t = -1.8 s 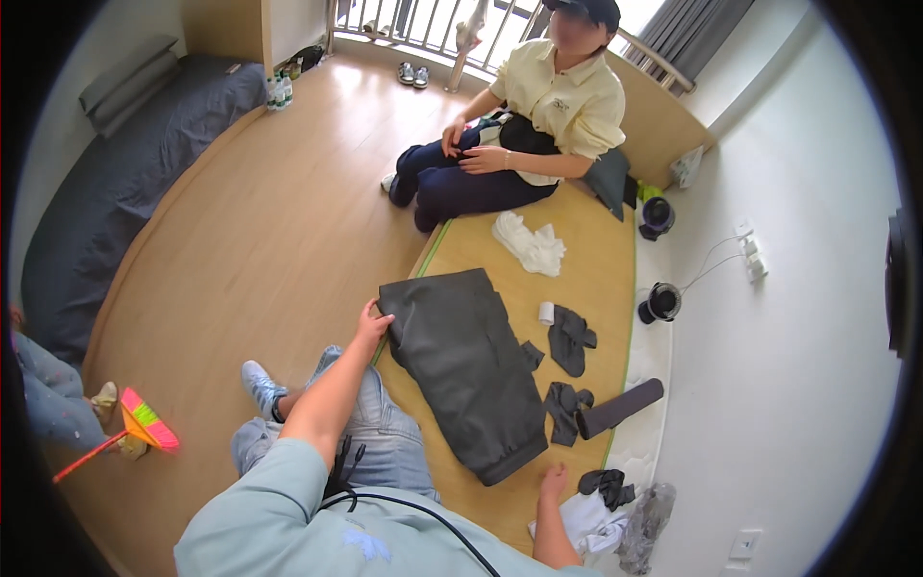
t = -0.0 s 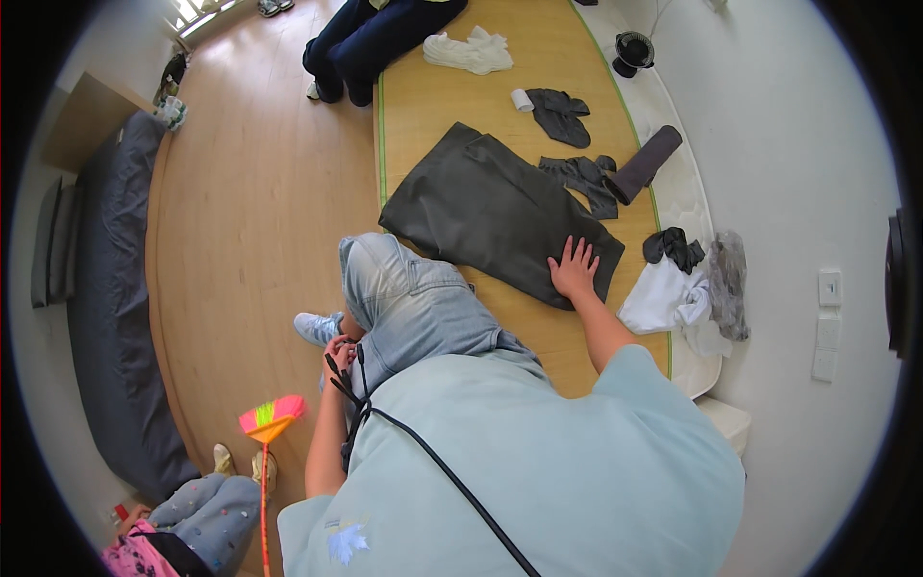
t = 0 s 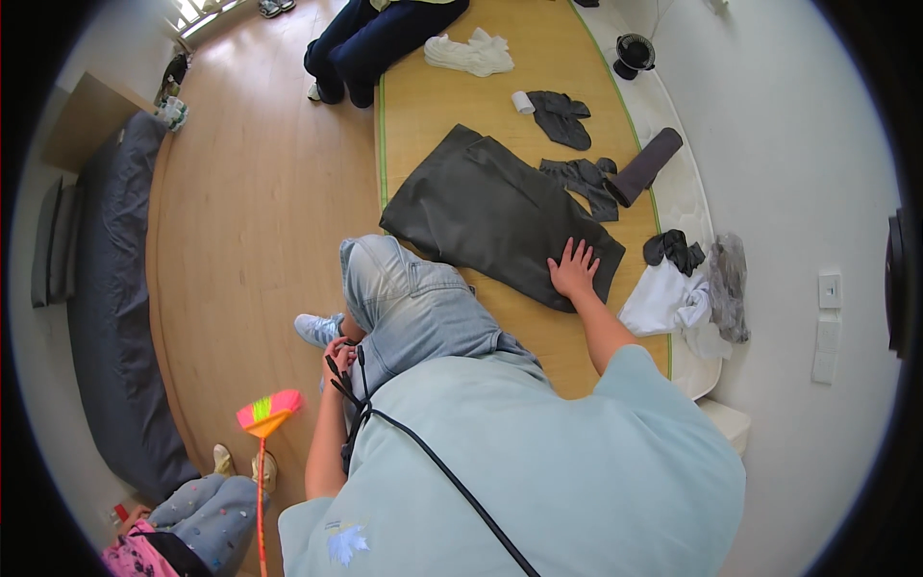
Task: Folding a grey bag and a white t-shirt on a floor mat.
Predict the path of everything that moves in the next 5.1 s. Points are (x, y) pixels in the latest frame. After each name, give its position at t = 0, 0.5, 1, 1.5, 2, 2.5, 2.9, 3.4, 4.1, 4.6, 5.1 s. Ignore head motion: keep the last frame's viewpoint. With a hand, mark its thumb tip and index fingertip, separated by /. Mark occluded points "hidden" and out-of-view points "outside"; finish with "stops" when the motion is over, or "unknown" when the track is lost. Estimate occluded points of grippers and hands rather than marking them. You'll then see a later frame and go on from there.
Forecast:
dark grey folded garment: (499, 216) (493, 229) (493, 229) (493, 229) (493, 229) (493, 229) (499, 228) (493, 225) (491, 232) (472, 215) (486, 212)
left hand: (349, 344)/(348, 335) (355, 362)/(354, 356) (352, 360)/(353, 354) (353, 357)/(352, 351) (349, 367)/(349, 361) (350, 357)/(352, 351) (351, 356)/(352, 351) (352, 359)/(353, 354) (353, 355)/(354, 348) (361, 347)/(360, 339) (354, 353)/(355, 344)
right hand: (555, 260)/(575, 240) (549, 183)/(561, 184) (598, 136)/(600, 143) (593, 220)/(594, 215) (548, 182)/(553, 178) (624, 184)/(630, 176) (596, 283)/(605, 292) (590, 276)/(585, 275) (591, 288)/(584, 293) (561, 273)/(556, 274) (580, 264)/(587, 262)

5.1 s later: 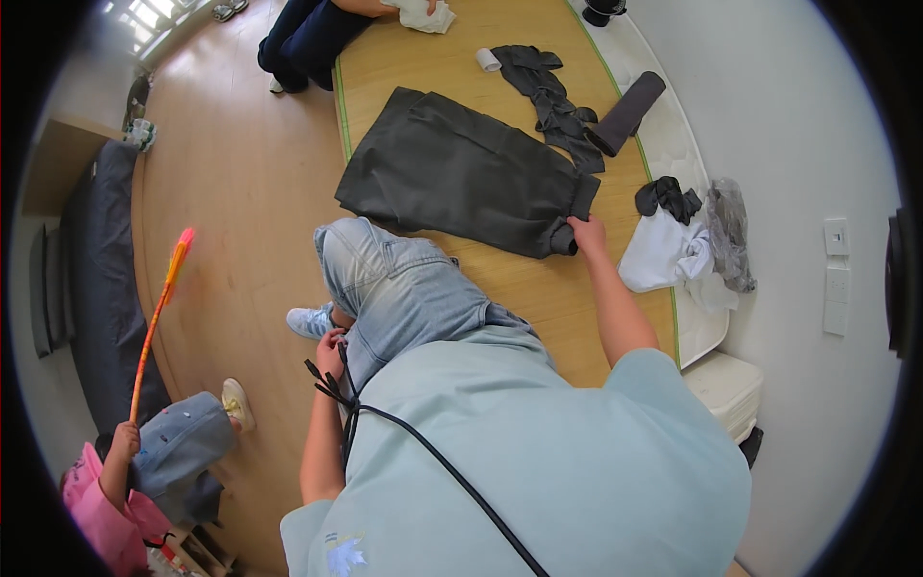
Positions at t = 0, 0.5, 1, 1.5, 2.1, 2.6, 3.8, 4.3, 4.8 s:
dark grey folded garment: (464, 173) (457, 171) (456, 170) (453, 170) (459, 176) (446, 173) (445, 171) (445, 176) (457, 180)
left hand: (345, 338)/(346, 328) (335, 309)/(336, 299) (341, 314)/(342, 305) (340, 307)/(342, 297) (348, 320)/(349, 310) (352, 330)/(353, 322) (350, 335)/(353, 330) stops
right hand: (571, 218)/(578, 216) (542, 204)/(578, 195) (544, 196)/(563, 192) (537, 201)/(561, 205) (546, 203)/(563, 195) (525, 195)/(553, 164) (476, 201)/(486, 171) (515, 187)/(541, 175) (525, 191)/(541, 191)

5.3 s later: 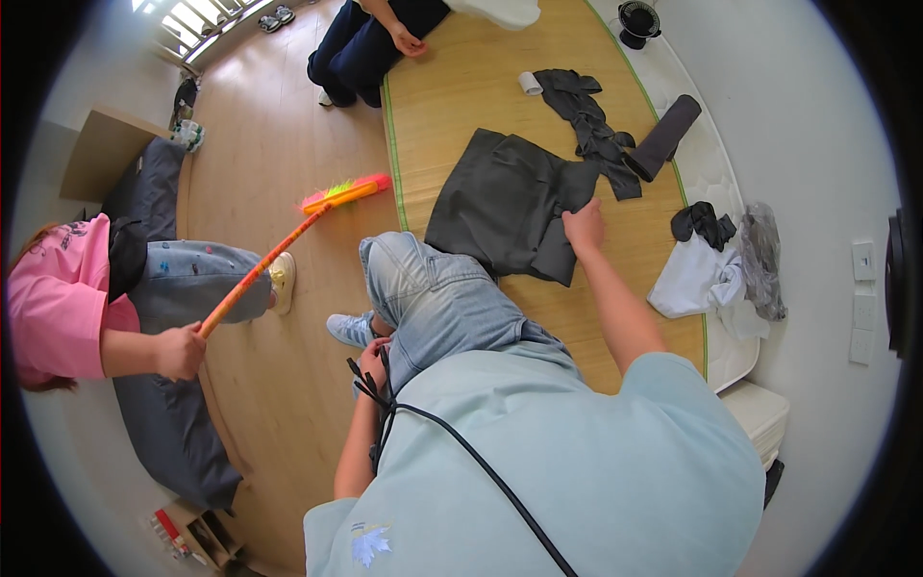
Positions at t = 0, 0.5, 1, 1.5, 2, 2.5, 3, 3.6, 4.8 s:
dark grey folded garment: (508, 203) (496, 200) (486, 194) (490, 197) (540, 200) (545, 199) (534, 199) (520, 195) (504, 203)
right hand: (570, 213)/(591, 206) (552, 199)/(561, 188) (497, 212)/(500, 189) (522, 193)/(552, 185) (566, 200)/(597, 190) (571, 202)/(603, 188) (561, 196)/(580, 164) (518, 202)/(531, 169) (500, 218)/(534, 198)

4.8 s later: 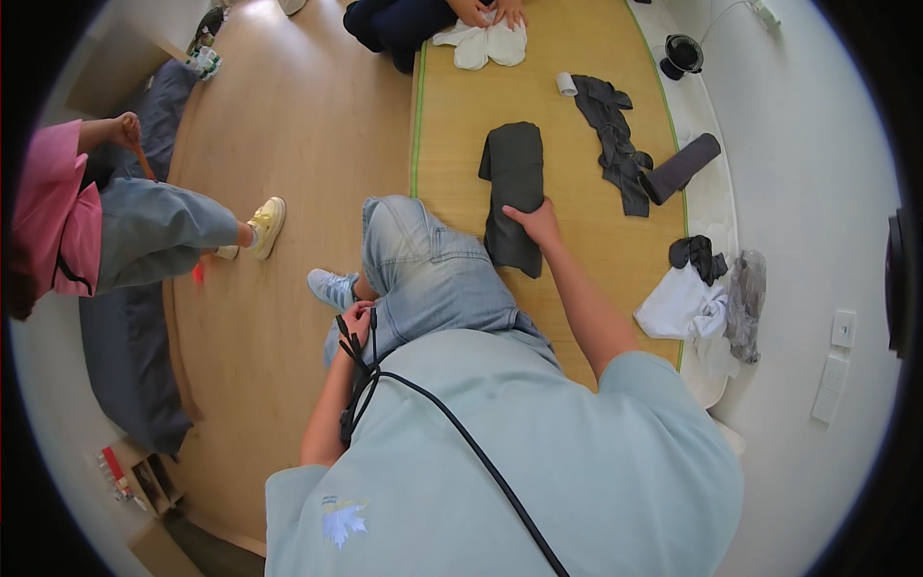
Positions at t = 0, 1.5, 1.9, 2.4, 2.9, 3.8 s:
dark grey folded garment: (515, 192) (525, 179) (416, 198) (390, 175) (454, 189) (547, 224)
left hand: (370, 309)/(374, 304) (346, 259)/(353, 250) (388, 194)/(423, 190) (375, 202)/(392, 179) (447, 233)/(440, 180) (516, 261)/(513, 228)
right hand: (509, 206)/(544, 194) (543, 195)/(528, 194) (457, 220)/(437, 204) (420, 271)/(433, 210) (442, 294)/(445, 248) (541, 256)/(534, 240)

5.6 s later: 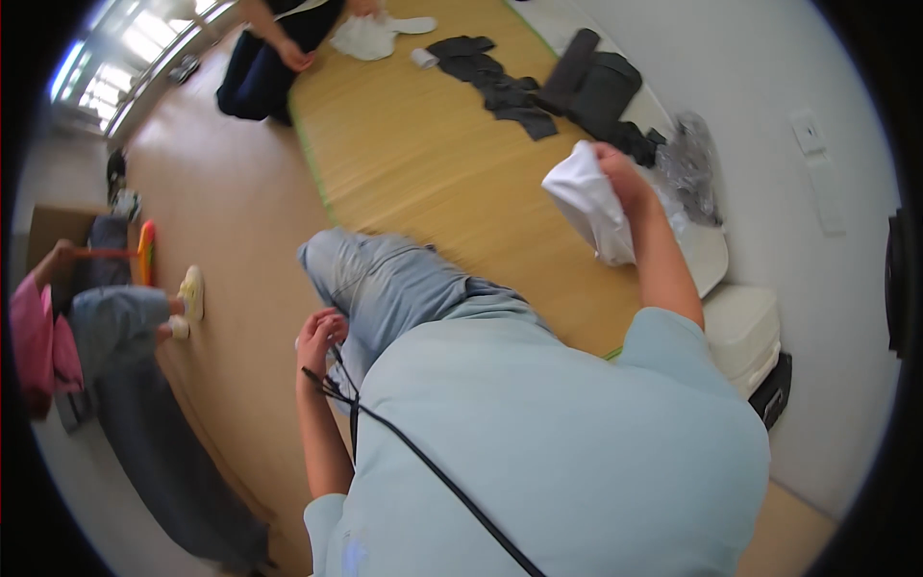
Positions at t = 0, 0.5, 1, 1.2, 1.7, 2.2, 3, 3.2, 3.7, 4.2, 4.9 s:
white t-shirt: (591, 202) (421, 43) (245, 358) (247, 343) (231, 302) (194, 334) (297, 248) (300, 253) (291, 238) (266, 226) (332, 100)
left hand: (329, 317)/(334, 310) (285, 318)/(276, 293) (272, 288)/(246, 260) (210, 305)/(211, 296) (209, 280)/(211, 246) (113, 361)/(110, 333) (169, 232)/(187, 186) (172, 248)/(186, 203) (229, 254)/(222, 233) (165, 242)/(157, 224) (129, 150)/(136, 142)

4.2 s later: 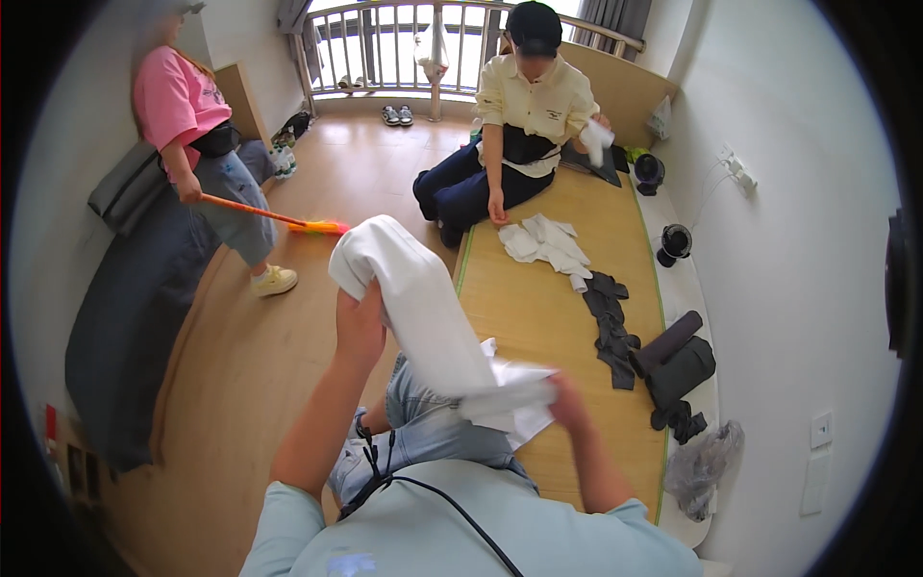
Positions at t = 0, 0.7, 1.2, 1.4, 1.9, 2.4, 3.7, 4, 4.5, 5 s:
white t-shirt: (436, 325) (537, 287) (555, 252) (562, 277) (506, 384) (495, 387) (494, 384) (492, 382) (481, 389) (482, 399)
left hand: (381, 270)/(380, 249) (397, 175)/(399, 171) (370, 125)/(385, 118) (342, 226)/(358, 204) (388, 429)/(396, 425) (382, 393)/(389, 401) (497, 300)/(487, 304) (492, 274)/(486, 262) (431, 349)/(419, 356) (406, 341)/(406, 344)
right hand: (549, 380)/(538, 370) (702, 226)/(712, 223) (774, 202)/(780, 198) (776, 283)/(783, 272) (570, 482)/(569, 479) (596, 404)/(601, 398) (584, 378)/(595, 366) unknown

